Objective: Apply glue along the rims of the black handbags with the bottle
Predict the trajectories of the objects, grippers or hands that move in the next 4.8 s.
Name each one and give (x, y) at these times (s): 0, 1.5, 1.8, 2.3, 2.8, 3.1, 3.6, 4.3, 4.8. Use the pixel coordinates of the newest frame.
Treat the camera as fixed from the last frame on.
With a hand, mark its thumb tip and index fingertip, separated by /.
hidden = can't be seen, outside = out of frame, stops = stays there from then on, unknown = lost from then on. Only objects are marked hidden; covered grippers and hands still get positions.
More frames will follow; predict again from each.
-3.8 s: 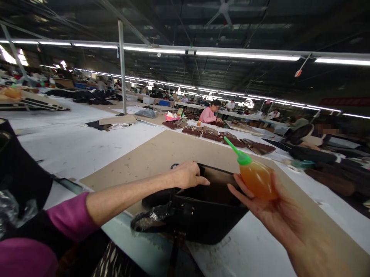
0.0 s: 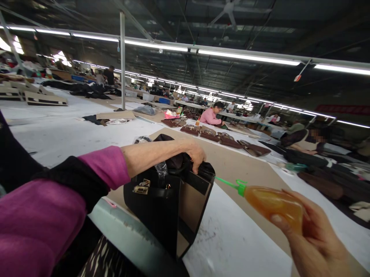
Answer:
black handbag: (171, 196) (171, 196) (172, 196) (173, 192) (174, 190) (175, 190) (167, 187) (160, 189) (158, 190)
amber glue bottle with green nozzle: (272, 205) (262, 216) (258, 225) (247, 238) (235, 251) (229, 256) (236, 249) (225, 214) (220, 214)
left hand: (195, 174)/(196, 170) (197, 178)/(198, 175) (197, 178)/(199, 176) (197, 178)/(201, 174) (196, 178)/(202, 174) (196, 179)/(201, 176) (187, 168)/(192, 166) (181, 179)/(185, 182) (176, 184)/(182, 187)
right hand: (269, 217)/(285, 194) (264, 224)/(271, 205) (260, 232)/(265, 213) (249, 245)/(253, 227) (237, 258)/(241, 238) (230, 262)/(234, 242) (241, 245)/(235, 234) (226, 214)/(230, 207) (221, 213)/(225, 206)

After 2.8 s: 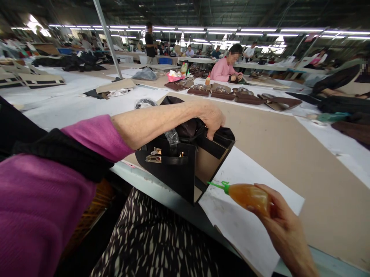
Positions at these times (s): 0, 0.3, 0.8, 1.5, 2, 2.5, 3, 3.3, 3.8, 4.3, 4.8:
black handbag: (185, 152) (185, 152) (176, 150) (170, 152) (168, 153) (165, 157) (164, 159) stops
amber glue bottle with green nozzle: (249, 198) (241, 201) (249, 197) (239, 169) (234, 169) (234, 178) (233, 182) (232, 185) (229, 194) (228, 205) (227, 215)
left hand: (208, 139)/(214, 135) (208, 139)/(214, 136) (196, 128)/(202, 127) (191, 141)/(196, 144) (186, 146)/(192, 148) (185, 152)/(191, 153) (183, 154)/(189, 154) stops
right hand: (250, 203)/(255, 188) (243, 206)/(247, 191) (256, 194)/(250, 185) (240, 169)/(245, 162) (235, 168)/(239, 162) (236, 176)/(238, 170) (235, 179)/(235, 174) (234, 182)/(233, 177) (231, 190)/(229, 183) (231, 203)/(228, 191) (231, 214)/(226, 202)

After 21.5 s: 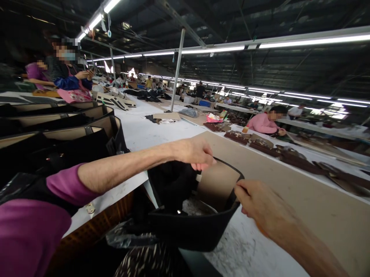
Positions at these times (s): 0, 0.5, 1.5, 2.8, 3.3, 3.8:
black handbag: (191, 206) (185, 203) (192, 201) (202, 180) (202, 181) (202, 183)
amber glue bottle with green nozzle: (268, 222) (268, 222) (268, 222) hidden (261, 227) (256, 225)
left hand: (213, 165)/(207, 172) (203, 178)/(191, 179) (199, 166)/(201, 171) (238, 168)/(230, 166) (239, 169)/(230, 168) (236, 167)/(230, 168)
right hand: (244, 194)/(243, 205) (227, 187)/(236, 209) (234, 191)/(239, 217) unknown

